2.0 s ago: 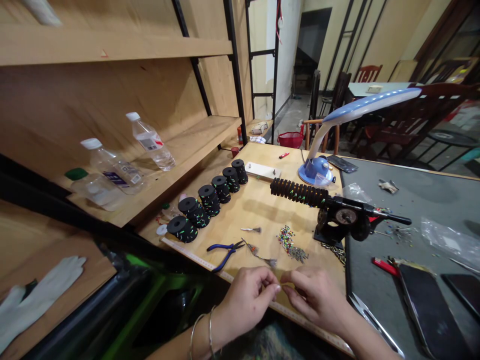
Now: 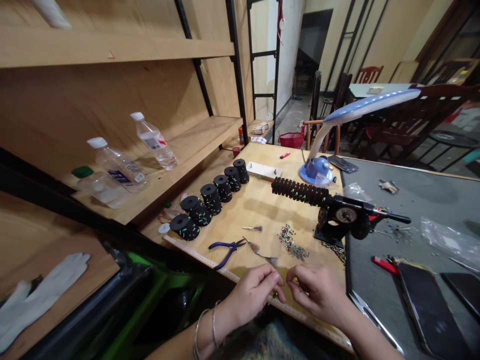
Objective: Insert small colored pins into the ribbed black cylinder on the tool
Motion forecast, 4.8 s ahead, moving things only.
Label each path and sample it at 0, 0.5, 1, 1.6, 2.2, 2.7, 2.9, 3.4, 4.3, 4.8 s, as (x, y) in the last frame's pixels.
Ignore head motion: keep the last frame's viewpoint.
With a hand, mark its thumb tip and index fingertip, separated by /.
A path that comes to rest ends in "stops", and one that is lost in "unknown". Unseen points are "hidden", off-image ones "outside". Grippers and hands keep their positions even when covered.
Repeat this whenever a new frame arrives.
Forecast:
thin line with small colored beads: (281, 287) (282, 287) (285, 283) (288, 282) (287, 282) (292, 277) (289, 278) (286, 278) (285, 279) hidden
left hand: (281, 274)/(281, 287) (284, 287)/(277, 291) (281, 286)/(278, 289) (289, 283)/(284, 284) (287, 284)/(282, 289) (290, 283)/(288, 284) (289, 281)/(286, 285) (285, 279)/(282, 286) (291, 288)/(281, 291) unknown
right hand: (290, 281)/(290, 289) (290, 281)/(289, 289) (297, 284)/(294, 288) (296, 282)/(297, 290) (296, 282)/(298, 290) (300, 284)/(294, 280) (299, 282)/(297, 286) (297, 281)/(296, 287) (302, 284)/(293, 284) (398, 232)/(395, 215)

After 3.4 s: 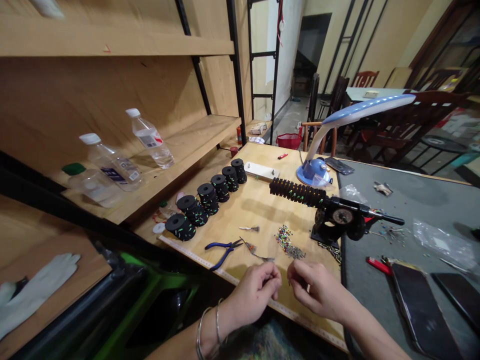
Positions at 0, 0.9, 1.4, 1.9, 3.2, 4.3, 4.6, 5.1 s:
black crank handle of the winder: (394, 220) (394, 220) (394, 220) (375, 218) (370, 240) (377, 240) stops
thin line with small colored beads: (283, 279) (282, 280) hidden hidden (313, 229) (315, 188) stops
left hand: (282, 280)/(279, 287) (288, 289)/(278, 292) unknown
right hand: (294, 281)/(293, 288) (299, 285)/(290, 284) (392, 233)/(390, 216) (375, 221)/(366, 215) (374, 242)/(362, 234) (323, 187)/(320, 193) (322, 187)/(318, 191) (324, 185)/(313, 184)

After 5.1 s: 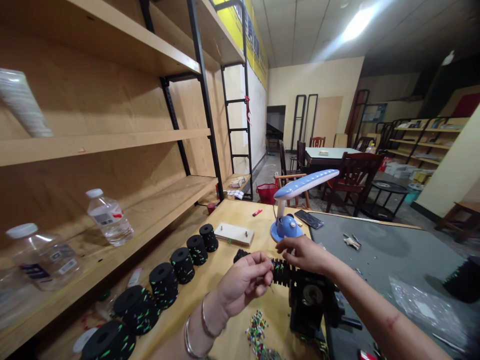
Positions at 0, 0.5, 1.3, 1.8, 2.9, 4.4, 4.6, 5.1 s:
black crank handle of the winder: (352, 322) (352, 322) (352, 322) (352, 322) (352, 322) (352, 322) (352, 322) (353, 332)
thin line with small colored beads: (275, 262) (274, 256) (274, 249) (270, 241) (274, 246) (275, 317) (275, 312) (277, 297)
left hand: (274, 263)/(267, 267) (273, 246)/(266, 249) (270, 232)/(265, 235) (270, 231)/(265, 234) (270, 233)/(263, 237) (281, 316)/(275, 324) (279, 312)/(276, 322) (278, 297)/(277, 307)
right hand: (287, 254)/(277, 252) (284, 258)/(274, 259) (285, 258)/(277, 262) (277, 256)/(281, 267) (286, 253)/(284, 254) unknown

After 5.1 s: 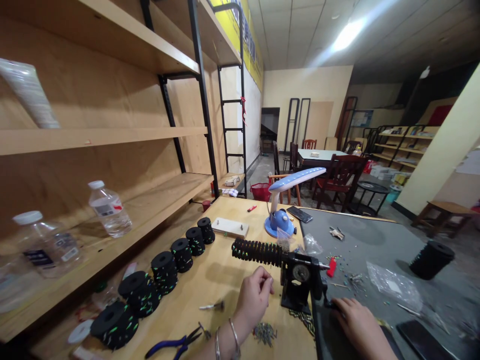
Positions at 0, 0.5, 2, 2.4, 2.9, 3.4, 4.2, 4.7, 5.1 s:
black crank handle of the winder: (335, 306) (337, 313) (336, 312) (336, 313) (336, 310) (338, 314) (344, 311) (341, 284) (341, 285)
thin line with small colored beads: (270, 277) (273, 267) (271, 269) (273, 281) (268, 283) (269, 283) (272, 274) stops
left hand: (271, 277)/(271, 285) (276, 266)/(274, 275) (272, 268)/(268, 272) (278, 280)/(270, 283) (272, 289)/(267, 299) (273, 289)/(270, 300) (276, 272)/(271, 282) stops
right hand: (337, 308)/(329, 302) (342, 317)/(331, 310) (341, 317)/(328, 308) (341, 317)/(329, 308) (340, 313)/(329, 306) (342, 316)/(333, 311) (345, 317)/(340, 308) (345, 290)/(342, 282) (345, 291)/(341, 283)

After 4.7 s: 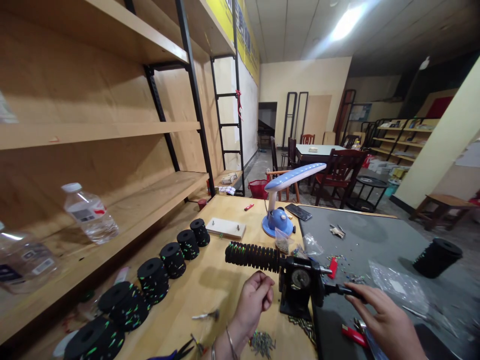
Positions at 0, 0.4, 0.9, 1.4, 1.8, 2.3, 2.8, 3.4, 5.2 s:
black crank handle of the winder: (345, 291) (345, 291) (353, 309) (351, 322) stops
thin line with small colored beads: (271, 278) (271, 282) (270, 305) (277, 314) (269, 314) (265, 313) (265, 310) (271, 307) (271, 304)
left hand: (274, 276)/(270, 286) (274, 279)/(270, 291) (274, 300)/(270, 315) (277, 316)/(273, 333) (279, 331)/(276, 350) (251, 282)/(255, 278) (268, 291)/(267, 286) (274, 298)/(267, 308) (273, 301)/(270, 312)
right hand: (349, 297)/(345, 287) (348, 298)/(344, 287) (351, 313)/(346, 301) (277, 311)/(273, 311) (266, 308)/(268, 319) (270, 311)/(270, 321) (267, 320)/(267, 332) (286, 325)/(282, 316) (304, 330)/(303, 335)

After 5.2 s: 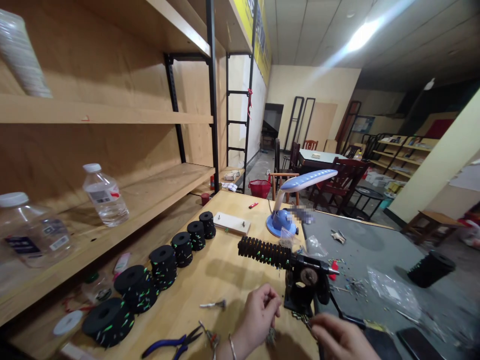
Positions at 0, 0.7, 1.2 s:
black crank handle of the winder: (353, 321) (353, 320) (356, 311)
thin line with small colored beads: (280, 298) (276, 285) (278, 287)
left hand: (282, 296)/(278, 305) (279, 287)/(277, 296) (283, 288)/(278, 299)
right hand: (312, 324)/(309, 329) (341, 315)/(348, 323) (342, 310)/(347, 313)

